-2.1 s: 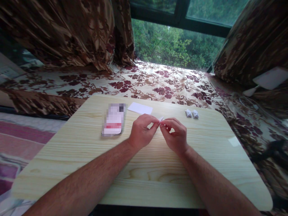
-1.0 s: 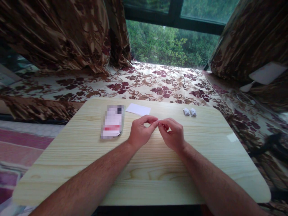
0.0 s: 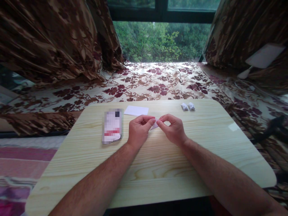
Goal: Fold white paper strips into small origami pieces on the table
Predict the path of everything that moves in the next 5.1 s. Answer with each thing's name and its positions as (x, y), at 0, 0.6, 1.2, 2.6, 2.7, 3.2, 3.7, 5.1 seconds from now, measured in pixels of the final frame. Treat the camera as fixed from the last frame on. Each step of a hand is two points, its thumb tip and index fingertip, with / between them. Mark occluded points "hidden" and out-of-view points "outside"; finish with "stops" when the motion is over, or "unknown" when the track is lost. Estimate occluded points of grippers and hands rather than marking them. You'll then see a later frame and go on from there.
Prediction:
left hand: (155, 120)/(154, 118) (155, 119)/(152, 117) (157, 121)/(153, 117) (159, 123)/(156, 126) (159, 123)/(156, 126) (160, 124)/(157, 127) (160, 124)/(157, 127) (158, 122)/(156, 128)

